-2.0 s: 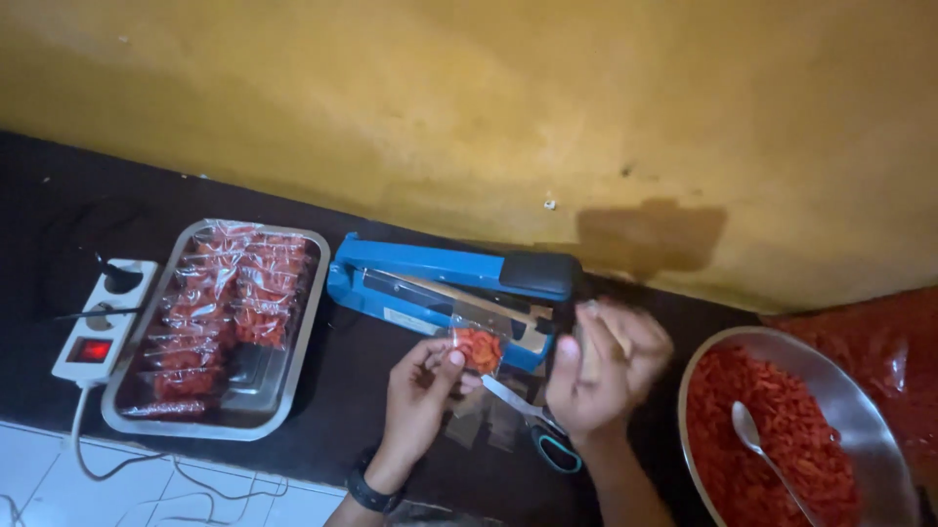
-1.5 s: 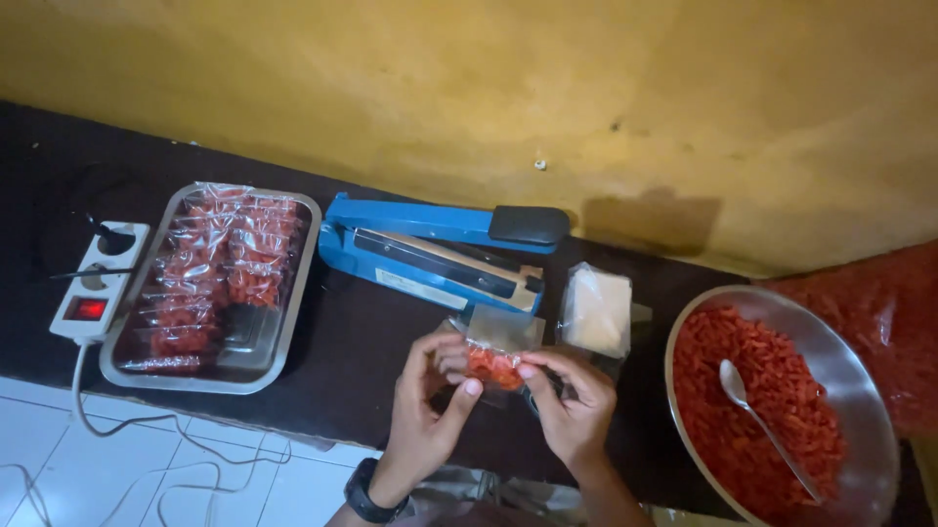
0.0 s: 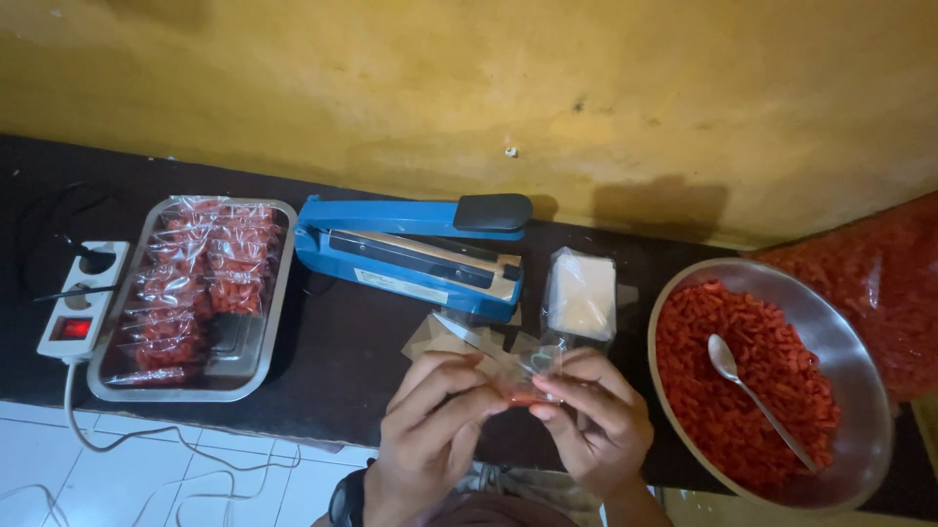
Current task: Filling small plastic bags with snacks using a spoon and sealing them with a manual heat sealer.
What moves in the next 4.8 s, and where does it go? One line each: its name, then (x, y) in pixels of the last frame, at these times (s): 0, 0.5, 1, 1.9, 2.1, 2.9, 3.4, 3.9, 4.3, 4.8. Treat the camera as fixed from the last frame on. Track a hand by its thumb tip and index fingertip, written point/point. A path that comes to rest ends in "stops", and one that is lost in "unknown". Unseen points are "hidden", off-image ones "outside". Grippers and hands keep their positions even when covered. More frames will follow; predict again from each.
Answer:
small clear bag of red snacks: (523, 389) (529, 390) (535, 379) (523, 357) (512, 356) (482, 321) (496, 336) (506, 340) (510, 346) (516, 353)
left hand: (497, 405)/(507, 402) (526, 405)/(514, 390) (517, 393)/(514, 382) (508, 365)/(517, 363) (504, 357)/(463, 285) (490, 330)/(481, 288) (533, 361)/(518, 304) (518, 353)/(523, 308) (511, 351)/(527, 316) (521, 364)/(535, 325)
right hand: (536, 407)/(538, 374) (546, 398)/(544, 392) (561, 388)/(567, 374) (541, 362)/(541, 357) (535, 358)/(535, 350) (544, 332)/(530, 308) (522, 350)/(527, 353) (538, 347)/(534, 330) (537, 358)/(535, 353) (531, 373)/(528, 370)

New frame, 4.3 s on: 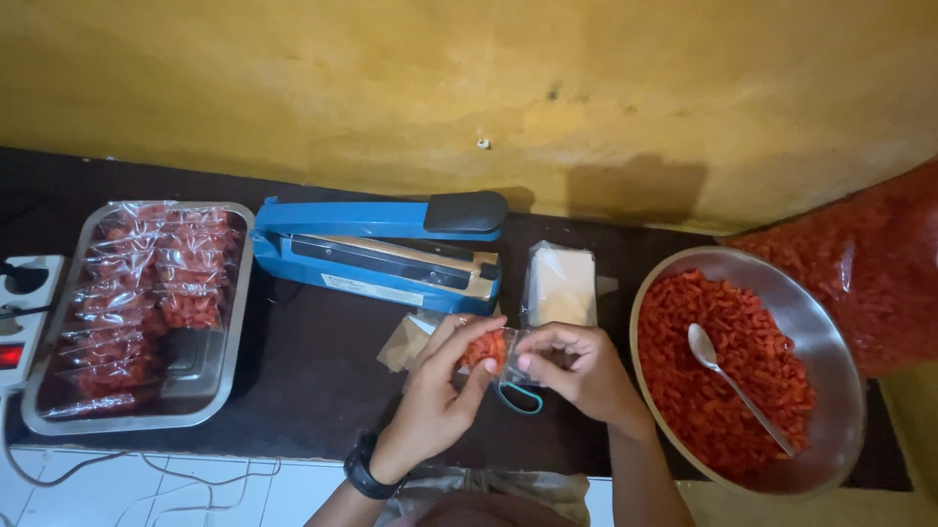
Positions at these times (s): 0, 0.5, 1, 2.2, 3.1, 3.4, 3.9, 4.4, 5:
small clear bag of red snacks: (490, 350) (496, 357) (479, 354) (413, 300) (439, 313) (441, 312) (446, 311) (424, 341) (381, 333)
scissors with black and teal handles: (506, 382) (506, 382) (506, 382) (514, 381) (513, 374) (510, 368) (509, 363) (492, 352) (498, 373)
left hand: (491, 358)/(506, 320) (502, 370)/(515, 328) (490, 368)/(496, 324) (441, 303)/(396, 258) (472, 318)/(432, 269) (472, 320)/(434, 268) (477, 318)/(441, 269) (477, 351)/(408, 296) (413, 334)/(366, 292)
right hand: (518, 360)/(516, 355) (513, 375)/(510, 372) (526, 345)/(519, 340) (531, 383)/(506, 394) (539, 396)/(502, 388) (516, 400)/(506, 395) (514, 401)/(505, 395) (497, 384)/(497, 374) (513, 401)/(522, 371)

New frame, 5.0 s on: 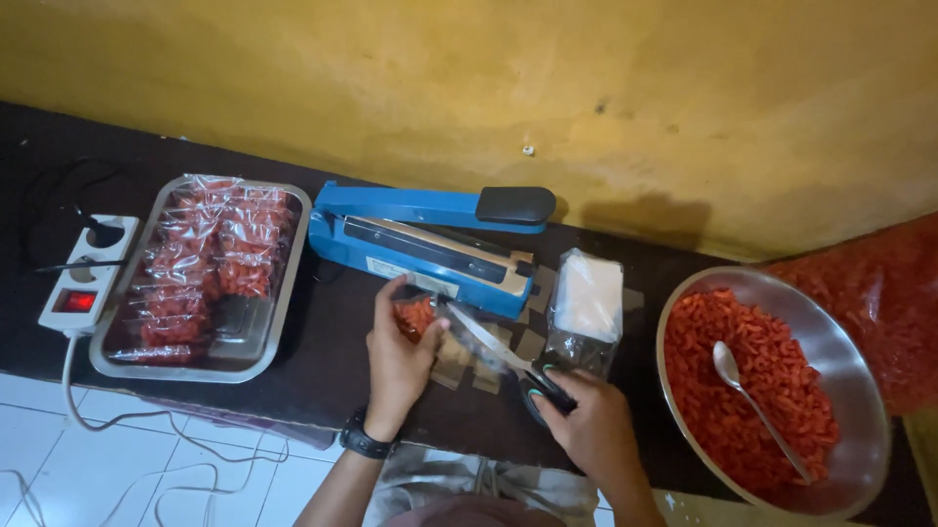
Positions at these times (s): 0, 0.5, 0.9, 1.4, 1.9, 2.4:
small clear bag of red snacks: (416, 316) (459, 323) (487, 342) (476, 367) (279, 311) (241, 285)
scissors with black and teal handles: (522, 367) (513, 372) (514, 386) stops
left hand: (446, 321)/(406, 277) (482, 330)/(460, 283) (511, 353)/(497, 335) (460, 360)/(471, 343) (244, 356)/(232, 344) (263, 342)/(258, 329)
right hand: (534, 397)/(545, 370) (527, 397)/(535, 371) (523, 364)/(522, 351) (493, 362)/(483, 344) (301, 292)/(295, 287) (247, 303)/(238, 265)

